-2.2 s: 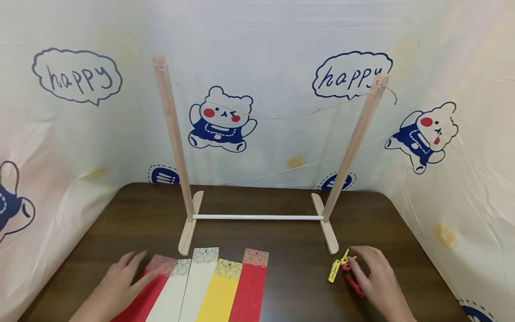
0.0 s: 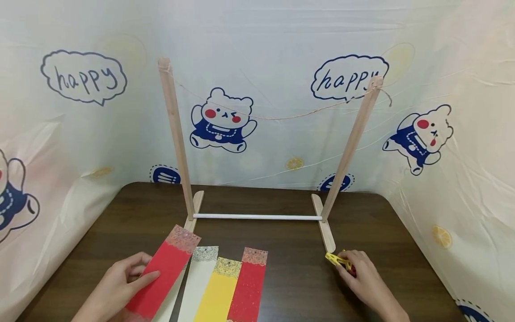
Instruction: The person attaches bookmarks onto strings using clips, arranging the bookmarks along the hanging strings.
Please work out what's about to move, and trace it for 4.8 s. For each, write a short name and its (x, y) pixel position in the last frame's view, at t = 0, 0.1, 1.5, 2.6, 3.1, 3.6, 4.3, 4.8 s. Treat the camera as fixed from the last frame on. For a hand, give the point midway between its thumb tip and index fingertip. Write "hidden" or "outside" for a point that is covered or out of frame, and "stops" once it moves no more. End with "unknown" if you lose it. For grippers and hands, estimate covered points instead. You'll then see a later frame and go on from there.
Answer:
red bookmark: (163, 273) (165, 271) (159, 246) (156, 211) (161, 190) (160, 170) (158, 138) (164, 132)
yellow clip: (337, 260) (339, 258) (324, 227) (300, 197) (283, 180) (265, 146) (211, 88) (191, 78)
left hand: (149, 273) (152, 271) (148, 238) (144, 207) (147, 188) (145, 166) (144, 135) (149, 129)
right hand: (329, 265) (330, 260) (318, 231) (292, 201) (276, 182) (259, 148) (207, 83) (188, 72)

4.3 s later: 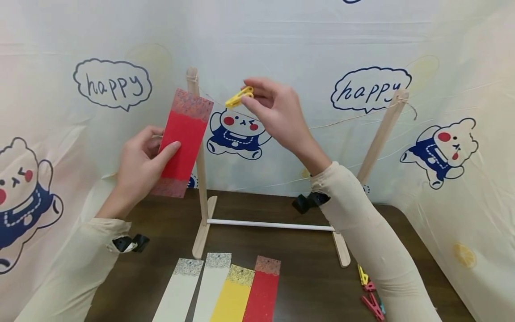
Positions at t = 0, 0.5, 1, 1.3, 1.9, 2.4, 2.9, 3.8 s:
red bookmark: (182, 143) (188, 138) (188, 139) (187, 135) (192, 139) (190, 140) (190, 141) (193, 135)
yellow clip: (239, 97) (219, 87) (217, 86) (217, 86) (219, 89) (215, 91) (216, 94) (211, 94)
left hand: (168, 141) (174, 135) (174, 135) (175, 132) (177, 132) (176, 133) (175, 138) (161, 173)
right hand: (234, 91) (215, 80) (212, 79) (213, 78) (217, 82) (214, 83) (214, 89) (274, 132)

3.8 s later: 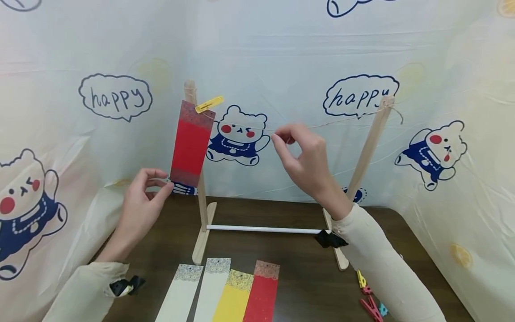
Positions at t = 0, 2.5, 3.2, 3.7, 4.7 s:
white bookmark: (179, 297) (184, 291) (185, 293) (184, 293) (166, 288)
left hand: (160, 179) (166, 288) (175, 302) (171, 290) (159, 274)
right hand: (266, 137) (363, 288) (364, 286) (364, 287) (366, 292)

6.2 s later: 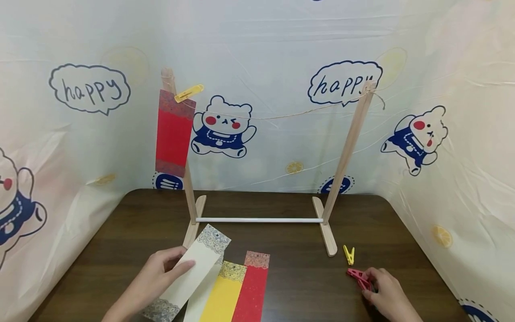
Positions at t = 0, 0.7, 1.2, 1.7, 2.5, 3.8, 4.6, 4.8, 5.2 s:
white bookmark: (188, 275) (183, 271) (184, 267) (183, 253) (186, 238) (182, 197) (193, 176) (194, 172) (201, 170)
light blue clip: hidden (372, 286) (375, 281) (371, 240) (331, 197) (285, 151) (250, 119) (240, 115) (226, 106)
left hand: (186, 264) (181, 260) (180, 255) (182, 244) (183, 229) (179, 190) (187, 167) (189, 162) (197, 158)
right hand: (356, 287) (359, 281) (362, 275) (356, 239) (327, 198) (281, 153) (244, 118) (233, 113) (217, 102)

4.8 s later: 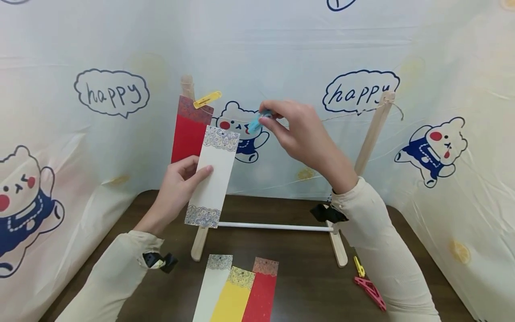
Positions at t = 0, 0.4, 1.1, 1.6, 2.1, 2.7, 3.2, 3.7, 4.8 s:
white bookmark: (212, 177) (220, 175) (219, 170) (219, 167) (220, 171) (231, 166) stops
light blue clip: (258, 122) (244, 113) (234, 117) (230, 121) (231, 129) stops
left hand: (204, 166) (212, 162) (211, 158) (210, 156) (211, 164) (204, 184) (200, 209) (201, 226) (205, 255)
right hand: (251, 120) (236, 109) (222, 111) (218, 113) (221, 120) (238, 125) (267, 160) (286, 194) (308, 239)

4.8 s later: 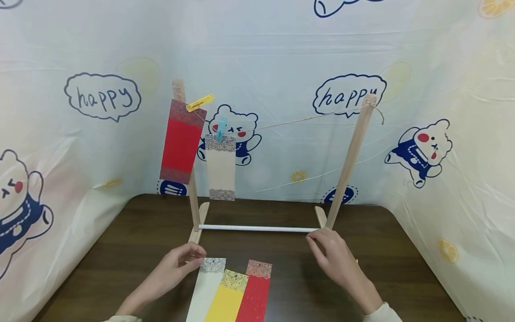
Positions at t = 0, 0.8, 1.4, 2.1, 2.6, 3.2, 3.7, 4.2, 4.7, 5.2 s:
white bookmark: (205, 290) (205, 290) (205, 290) (205, 290) (205, 290) (205, 290) (205, 278) (201, 267) (206, 259) (206, 259)
yellow bookmark: (227, 299) (227, 299) (227, 299) (227, 299) (227, 299) (239, 277) (237, 275) (223, 300) (217, 301) (214, 301)
left hand: (197, 258) (203, 271) (197, 276) (198, 289) outside (241, 306) (246, 298) (229, 280) (218, 285) (211, 293)
right hand: (300, 240) (330, 260) (336, 266) (344, 276) stops

